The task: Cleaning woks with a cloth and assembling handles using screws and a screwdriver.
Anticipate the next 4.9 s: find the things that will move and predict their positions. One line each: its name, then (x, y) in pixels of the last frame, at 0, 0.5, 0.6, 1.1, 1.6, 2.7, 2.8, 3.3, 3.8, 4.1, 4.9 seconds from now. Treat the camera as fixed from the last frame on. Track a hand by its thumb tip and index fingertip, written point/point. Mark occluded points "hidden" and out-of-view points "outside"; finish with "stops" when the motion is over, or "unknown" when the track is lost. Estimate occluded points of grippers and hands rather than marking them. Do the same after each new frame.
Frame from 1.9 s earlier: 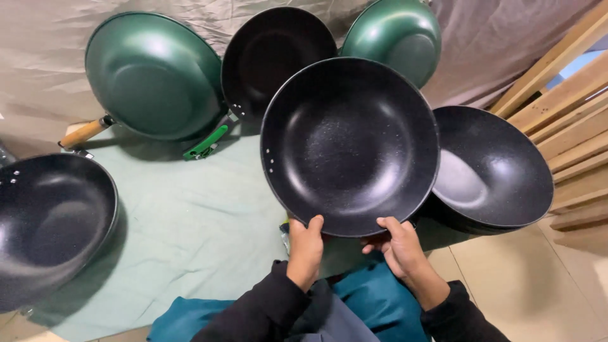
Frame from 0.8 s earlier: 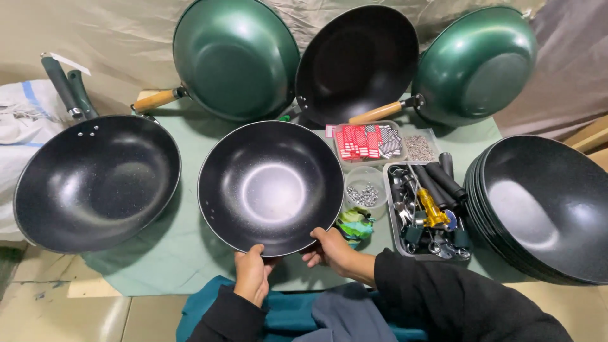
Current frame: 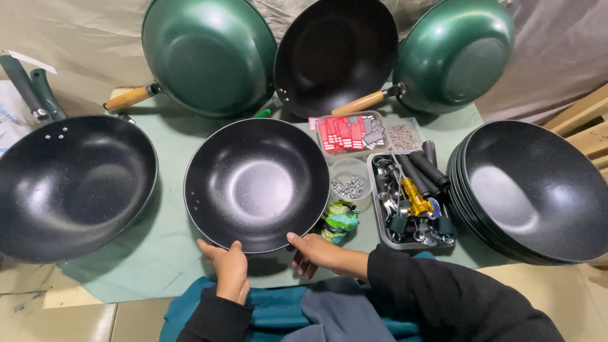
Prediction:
shiny metal handle bracket: hidden hidden hidden hidden hidden (346, 183) (334, 186) (300, 191) (290, 192) (283, 187) (282, 187)
left hand: (236, 249)/(198, 244) (260, 230)/(217, 209) (274, 224)/(244, 198) (370, 203)/(374, 192) (382, 202)/(382, 191) (340, 195)/(343, 179) (329, 199)/(329, 182) (298, 202)/(303, 179) (288, 193)/(292, 188) (283, 189)/(285, 185) (279, 192)/(281, 185)
right hand: (292, 236)/(293, 257) (319, 221)/(322, 232) (337, 202)/(336, 213) (388, 184)/(387, 182) (384, 192)/(384, 185) (349, 174)/(345, 160) (338, 172)/(330, 161) (303, 175)/(309, 176) (309, 161)/(304, 172) (299, 179)/(295, 183) (296, 189)/(294, 191)

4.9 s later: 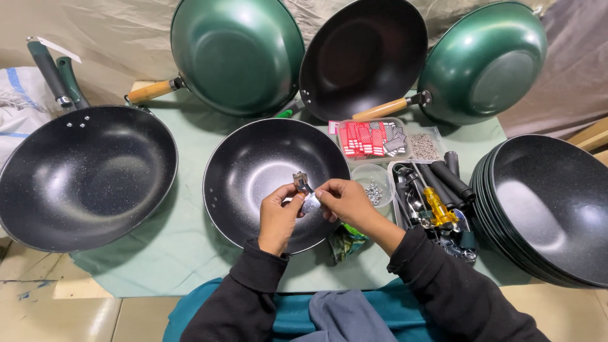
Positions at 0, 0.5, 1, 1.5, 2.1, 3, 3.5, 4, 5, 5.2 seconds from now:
shiny metal handle bracket: (305, 191) (308, 191) (310, 185) (305, 193) (308, 200) (313, 195) (309, 191) (307, 191) (187, 187) (180, 191)
left hand: (302, 196)/(304, 188) (301, 200)/(308, 190) (300, 197)/(308, 186) (303, 195)/(309, 175) (310, 197)/(313, 176) (307, 197)/(309, 192) (309, 196)/(312, 198) (308, 204)/(311, 204) (200, 191)/(191, 187) (188, 191)/(182, 192)
right hand: (320, 194)/(317, 196) (308, 199)/(309, 177) (320, 187)/(316, 173) (320, 197)/(315, 182) (312, 202)/(306, 192) (325, 173)/(315, 168) (310, 192)/(310, 193) (308, 193)/(310, 196) (304, 255)/(312, 234) (306, 258)/(310, 234)

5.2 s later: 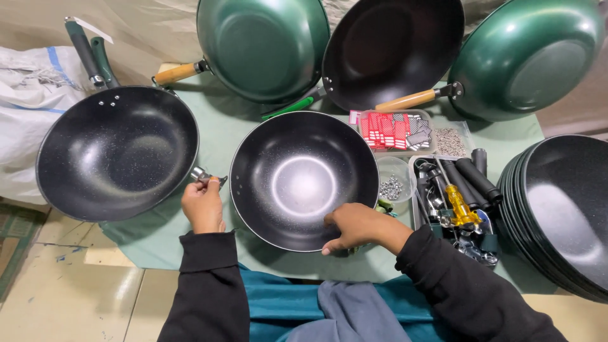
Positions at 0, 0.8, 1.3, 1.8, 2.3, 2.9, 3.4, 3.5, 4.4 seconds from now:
shiny metal handle bracket: (206, 177) (218, 178) stops
left hand: (214, 177)/(209, 178) (225, 173)/(225, 179) (230, 171)/(227, 176) stops
right hand: (326, 250)/(331, 227) (325, 248)/(327, 227) (328, 224)/(330, 212) (391, 156)/(391, 155) (392, 181)/(392, 179) (397, 179)/(394, 178) stops

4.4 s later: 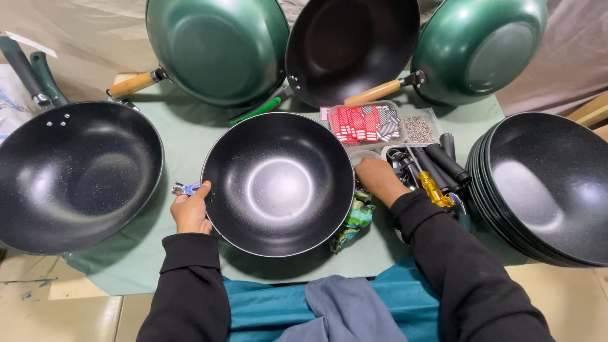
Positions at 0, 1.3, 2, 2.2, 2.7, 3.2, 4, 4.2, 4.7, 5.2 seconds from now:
small silver screw: hidden hidden hidden hidden hidden (204, 169) (211, 184) stops
left hand: (203, 184)/(196, 186) (204, 184)/(195, 186) (194, 183)/(199, 187) (191, 185)/(200, 186) (188, 186)/(197, 189) (196, 189)/(200, 191) stops
right hand: (364, 170)/(365, 173) (360, 176)/(365, 175) (371, 159)/(380, 156) (325, 161)/(326, 160) (204, 205)/(206, 203) (207, 169)/(206, 168) (217, 185)/(213, 181) stops

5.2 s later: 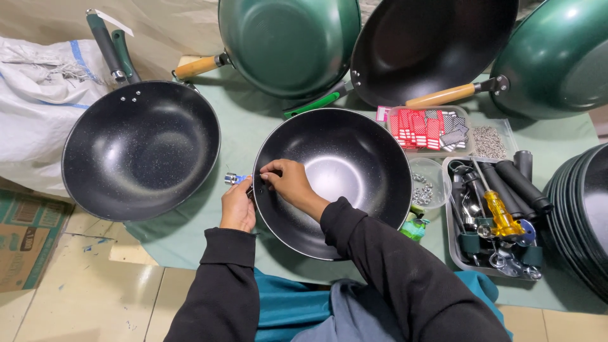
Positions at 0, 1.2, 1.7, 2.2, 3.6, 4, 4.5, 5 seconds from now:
left hand: (246, 176)/(247, 179) (247, 190)/(242, 191) (249, 191)/(252, 179) (252, 189)/(252, 175) (252, 185)/(250, 170) (252, 186)/(247, 172) (252, 181)/(246, 169) (252, 180)/(246, 169)
right hand: (265, 176)/(262, 173) (267, 177)/(264, 174) (250, 193)/(265, 175) stops

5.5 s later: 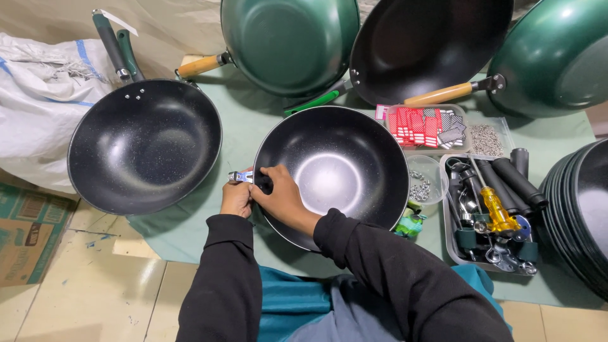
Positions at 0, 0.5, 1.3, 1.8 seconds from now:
left hand: (251, 190)/(253, 176) (255, 180)/(251, 169) stops
right hand: (251, 189)/(263, 171) (263, 179)/(262, 172) (264, 174)/(264, 173) (264, 173)/(265, 173)

